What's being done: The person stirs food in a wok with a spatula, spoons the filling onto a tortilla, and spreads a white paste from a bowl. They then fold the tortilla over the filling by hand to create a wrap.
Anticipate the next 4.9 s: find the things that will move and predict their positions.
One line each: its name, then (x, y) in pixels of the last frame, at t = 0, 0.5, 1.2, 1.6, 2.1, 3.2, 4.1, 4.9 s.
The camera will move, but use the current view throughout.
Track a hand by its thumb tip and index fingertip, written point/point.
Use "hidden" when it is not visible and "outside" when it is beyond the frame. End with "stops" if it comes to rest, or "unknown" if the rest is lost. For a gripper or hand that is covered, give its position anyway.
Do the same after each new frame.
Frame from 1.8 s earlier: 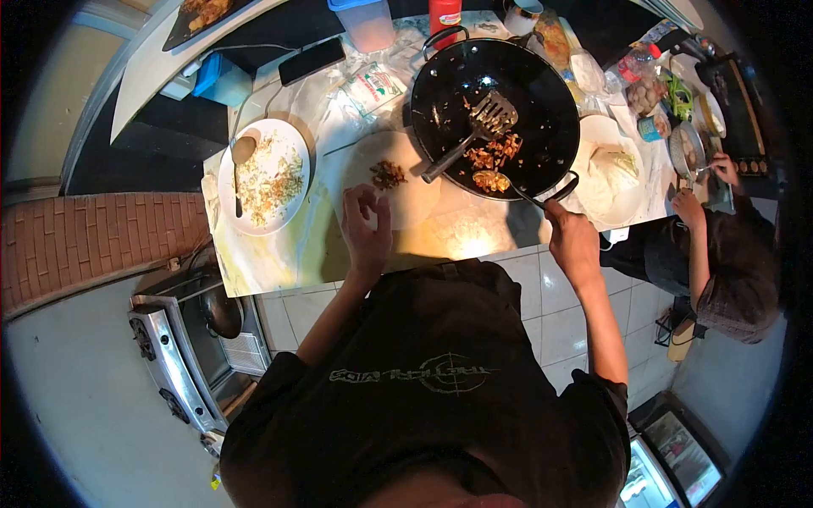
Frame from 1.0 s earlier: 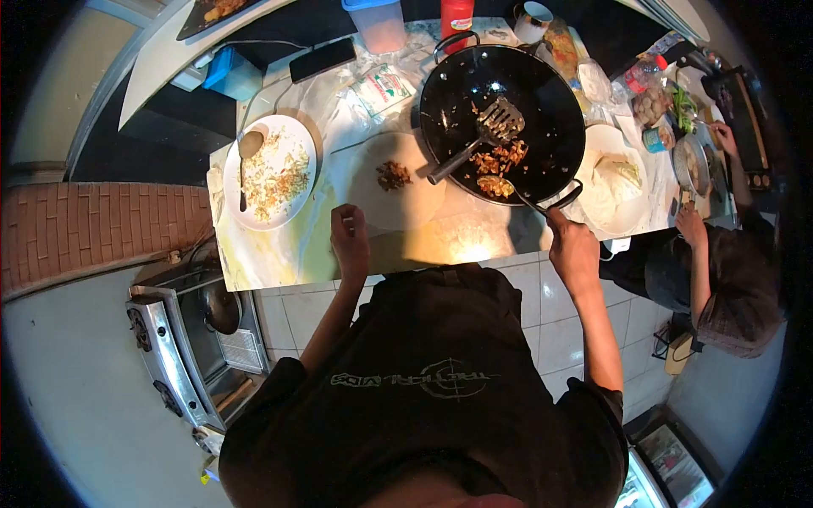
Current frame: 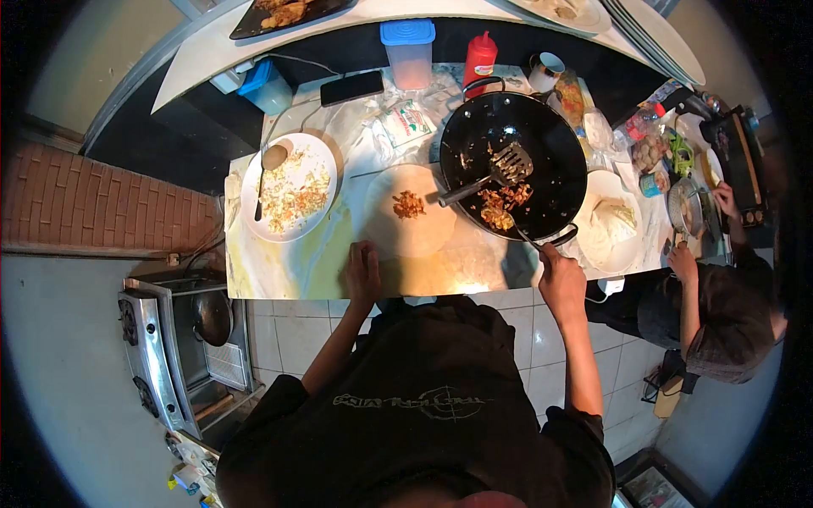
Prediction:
metal spoon with dark handle: (516, 227) (515, 229) (490, 215) (401, 222) (421, 218) (550, 215) (561, 167) (544, 146)
slotted metal spatula: (489, 178) (489, 178) (489, 178) (489, 178) (489, 178) (489, 178) (497, 167) (491, 127)
left hand: (372, 252)/(370, 246) (373, 253)/(371, 247) (369, 253)/(367, 246) (357, 249)/(355, 241) (356, 252)/(353, 243) (374, 235)/(361, 221) (471, 164)/(471, 158) (482, 159)/(478, 143)
right hand: (548, 266)/(545, 253) (543, 261)/(540, 257) (519, 253)/(507, 262) (417, 256)/(406, 260) (431, 270)/(433, 251) (563, 265)/(565, 253) (596, 204)/(589, 182) (584, 180)/(572, 150)

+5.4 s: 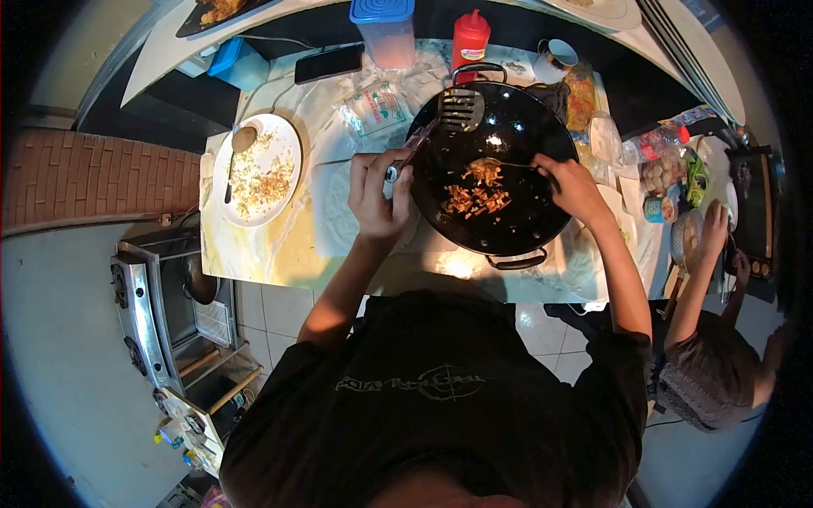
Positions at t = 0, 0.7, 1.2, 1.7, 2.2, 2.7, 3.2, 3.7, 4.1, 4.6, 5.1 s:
metal spoon with dark handle: (511, 165) (520, 179) (502, 180) (512, 195) (530, 206) stops
slotted metal spatula: (438, 123) (443, 137) (441, 130) (454, 139) (465, 158) (467, 166) stops
left hand: (405, 167)/(400, 154) (423, 172)/(421, 157) (417, 168)/(415, 152) (431, 175)/(427, 160) (427, 182)/(417, 167) (417, 197)/(404, 181) (348, 205)/(330, 196) (335, 210)/(322, 202) (323, 200)/(317, 189) (315, 200)/(310, 187) (320, 212)/(310, 198)
right hand: (556, 184)/(534, 158) (567, 197)/(552, 179) (548, 195)/(528, 175) (557, 213)/(539, 195) (561, 231)/(558, 210) (569, 229)/(582, 225) (604, 253)/(598, 262) (386, 231)/(393, 205) (391, 215)/(408, 200) (397, 213)/(406, 209) (385, 217)/(401, 209)

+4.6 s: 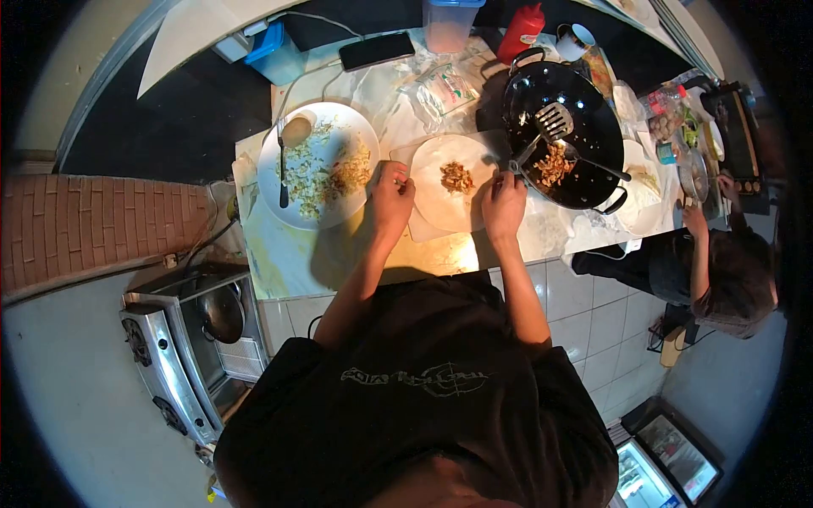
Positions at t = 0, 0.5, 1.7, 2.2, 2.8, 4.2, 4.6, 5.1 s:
round tortilla wrapper: (455, 182) (446, 186) (438, 174) (445, 180) (446, 184) (431, 202) stops
left hand: (411, 182)/(405, 168) (417, 194)/(402, 182) (422, 195)/(414, 195) (440, 195)/(435, 192) (440, 202)/(449, 186) (373, 449)/(360, 452) (377, 507)/(371, 507) outside
right hand: (494, 184)/(501, 179) (485, 189)/(500, 178) (435, 209)/(428, 181) (458, 227)/(456, 201) (463, 230)/(461, 214) (389, 435)/(382, 436) outside outside

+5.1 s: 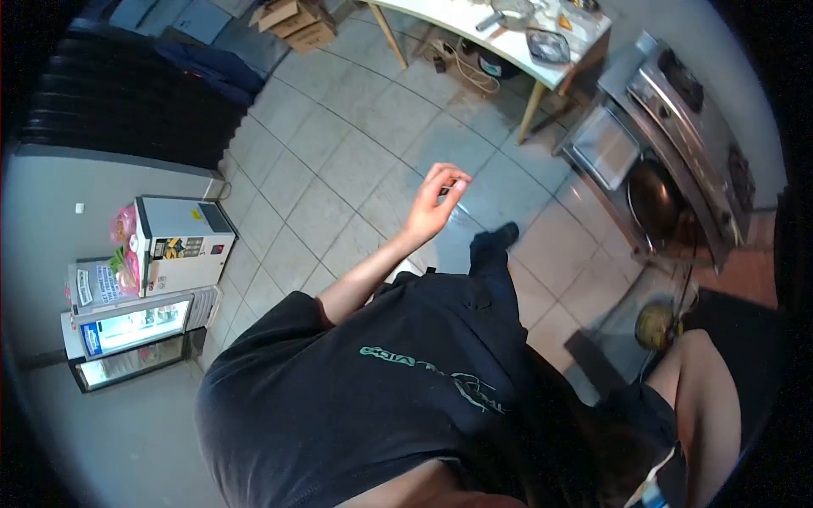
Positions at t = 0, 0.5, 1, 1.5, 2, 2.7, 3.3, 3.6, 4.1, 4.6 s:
square black bowl of white paste: (547, 47) (547, 47) (547, 47) (552, 52) (642, 132) (609, 469) outside outside outside outside
paste-coated metal spoon: (559, 53) (559, 53) (559, 53) (561, 57) (642, 147) (595, 474) outside outside outside outside
left hand: (463, 184)/(468, 180) (504, 44)/(505, 54) (527, 37)/(528, 43) (530, 40)/(535, 49) (635, 95)/(636, 108) (641, 453)/(631, 444) outside/(607, 507) outside/(605, 506) (604, 507)/(605, 501) outside
right hand: (672, 278)/(656, 239) (680, 1)/outside (574, 50)/(574, 57) (577, 46)/(571, 61) (667, 169)/(644, 169) (582, 506)/(582, 485) outside outside outside outside

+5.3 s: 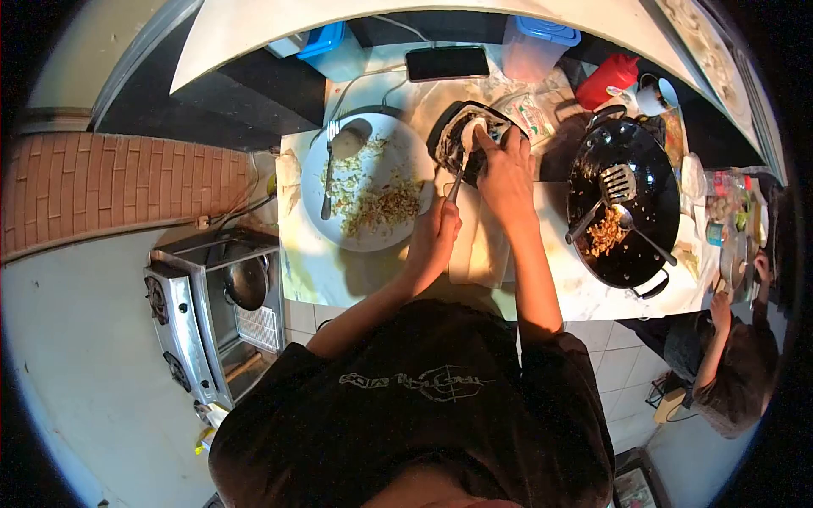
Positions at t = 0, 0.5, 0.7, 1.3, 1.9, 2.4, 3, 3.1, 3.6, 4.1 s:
round tortilla wrapper: (470, 235) (470, 235) (470, 235) (470, 235) (470, 235) (470, 235) (470, 235) (470, 235) (478, 252) (483, 241)
paste-coated metal spoon: (462, 164) (459, 155) (458, 157) (464, 163) (458, 162) (449, 151) stops
left hand: (452, 203)/(452, 222) (445, 212)/(444, 225) (443, 211)/(442, 226) (433, 219)/(434, 232) (418, 218)/(422, 226) (423, 189)/(420, 192) (435, 190)/(426, 202) (440, 195)/(427, 207) (496, 245)/(507, 231) (491, 238)/(503, 231)
right hand: (490, 165)/(486, 131) (485, 171)/(468, 139) (485, 171)/(468, 140) (499, 174)/(490, 133) (489, 206)/(472, 165) (500, 181)/(499, 175) (513, 202)/(494, 184) (522, 225)/(510, 200) (512, 303)/(516, 281) (513, 290)/(516, 272)

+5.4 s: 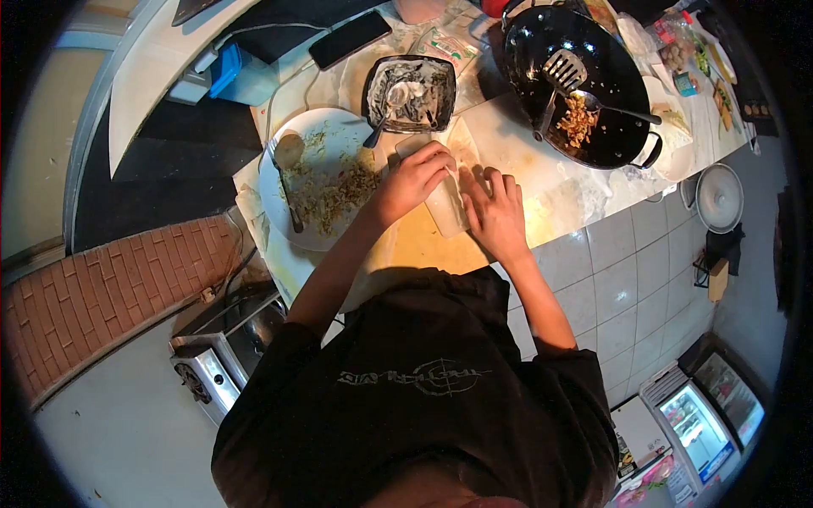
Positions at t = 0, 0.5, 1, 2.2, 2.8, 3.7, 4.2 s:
left hand: (449, 173)/(451, 167) (447, 177)/(450, 171) (445, 176)/(448, 169) (437, 173)/(439, 167) (460, 173)/(460, 167) (441, 174)/(444, 162) (436, 141)/(431, 134)
right hand: (472, 200)/(469, 176) (438, 119)/(419, 110) (422, 117)/(417, 119) (476, 137)/(450, 135) (495, 214)/(477, 179) (483, 207)/(463, 170) (497, 206)/(514, 171)

